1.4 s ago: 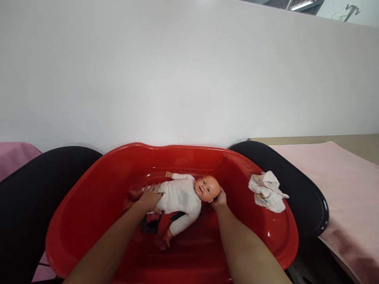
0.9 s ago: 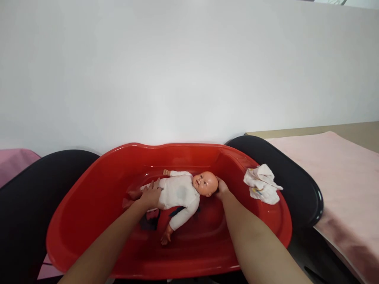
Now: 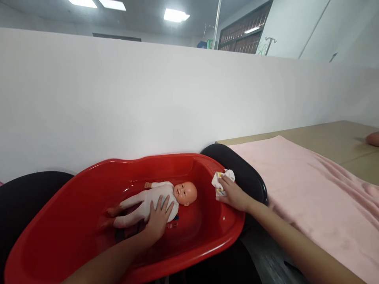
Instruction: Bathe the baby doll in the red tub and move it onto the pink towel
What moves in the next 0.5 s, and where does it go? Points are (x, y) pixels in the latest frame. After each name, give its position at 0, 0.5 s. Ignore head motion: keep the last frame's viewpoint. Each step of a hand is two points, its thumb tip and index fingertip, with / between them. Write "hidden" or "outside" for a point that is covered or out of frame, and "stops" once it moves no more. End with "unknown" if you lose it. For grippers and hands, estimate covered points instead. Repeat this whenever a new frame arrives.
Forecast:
baby doll with white body: (160, 199) (157, 190)
white patterned washcloth: (223, 182) (192, 194)
left hand: (168, 219)/(175, 203) (159, 198)/(167, 188)
right hand: (217, 195)/(215, 178) (191, 185)/(189, 184)

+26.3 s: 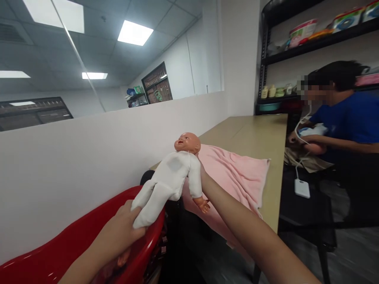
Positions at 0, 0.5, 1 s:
baby doll with white body: (170, 175) (216, 173) (228, 174)
left hand: (138, 228)/(148, 211) (201, 207)/(196, 198) (224, 205)/(215, 195)

